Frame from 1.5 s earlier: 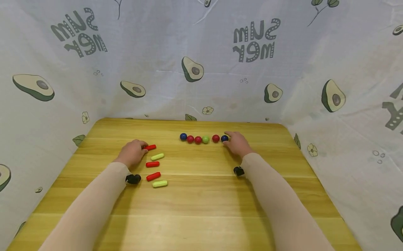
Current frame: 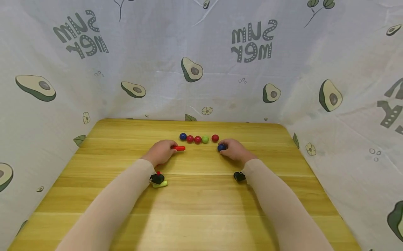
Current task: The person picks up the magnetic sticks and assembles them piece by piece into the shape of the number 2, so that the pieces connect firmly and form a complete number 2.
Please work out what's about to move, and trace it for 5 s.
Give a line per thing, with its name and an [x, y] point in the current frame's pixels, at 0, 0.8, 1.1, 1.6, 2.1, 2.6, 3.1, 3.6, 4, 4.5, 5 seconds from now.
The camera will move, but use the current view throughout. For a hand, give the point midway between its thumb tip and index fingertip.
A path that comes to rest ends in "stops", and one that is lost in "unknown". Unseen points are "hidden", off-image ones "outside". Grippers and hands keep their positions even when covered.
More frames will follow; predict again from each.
red magnetic stick: [179, 149] [193, 145] [200, 146] [203, 149] [207, 150] [207, 149] [207, 150] [208, 150] [211, 150] stops
left hand: [184, 150] [197, 146] [204, 148] [208, 150] [212, 150] [212, 151] [210, 149] [202, 143] [190, 138] [185, 136] [189, 135]

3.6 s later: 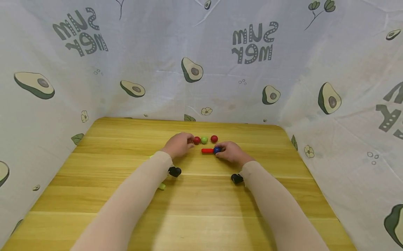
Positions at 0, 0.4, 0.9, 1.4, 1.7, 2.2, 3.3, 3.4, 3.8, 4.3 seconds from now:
blue magnetic ball: [182, 136] [182, 136] [182, 136] [182, 136] [182, 137] [180, 138] [175, 146] stops
left hand: [201, 144] [189, 138] [184, 137] [189, 135] [190, 136] [189, 138] [184, 148] stops

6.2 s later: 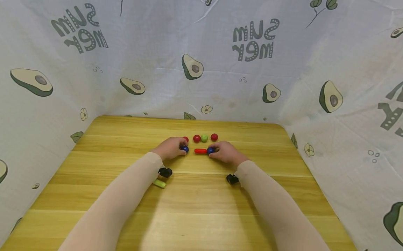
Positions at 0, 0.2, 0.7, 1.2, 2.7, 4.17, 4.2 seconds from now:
left hand: [194, 150] [195, 150] [197, 151] [197, 151] [162, 155] stops

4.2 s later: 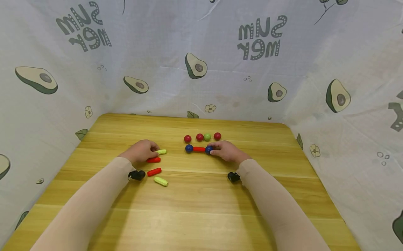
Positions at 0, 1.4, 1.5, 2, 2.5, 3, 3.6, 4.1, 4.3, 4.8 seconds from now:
yellow magnetic stick: [161, 152] [172, 152] [174, 153] [180, 155] [186, 156] [192, 157] [199, 158] [202, 157] stops
left hand: [165, 154] [178, 155] [180, 157] [185, 158] [192, 160] [197, 160] [205, 162] [209, 163] stops

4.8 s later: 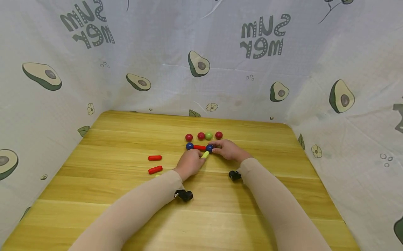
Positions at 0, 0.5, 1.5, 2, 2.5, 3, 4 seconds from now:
left hand: [212, 159] [215, 160] [216, 162] [212, 157] [194, 135] [195, 134] [196, 138]

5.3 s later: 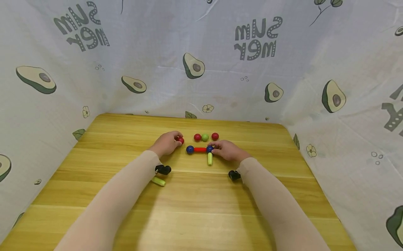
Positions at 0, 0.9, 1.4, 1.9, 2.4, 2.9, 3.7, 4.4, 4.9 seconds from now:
red magnetic ball: [181, 141] [194, 156] [199, 163] [204, 167] [206, 168] [209, 166] stops
left hand: [189, 140] [203, 158] [208, 165] [212, 169] [215, 169] [217, 168] [218, 167] [218, 166] [211, 162]

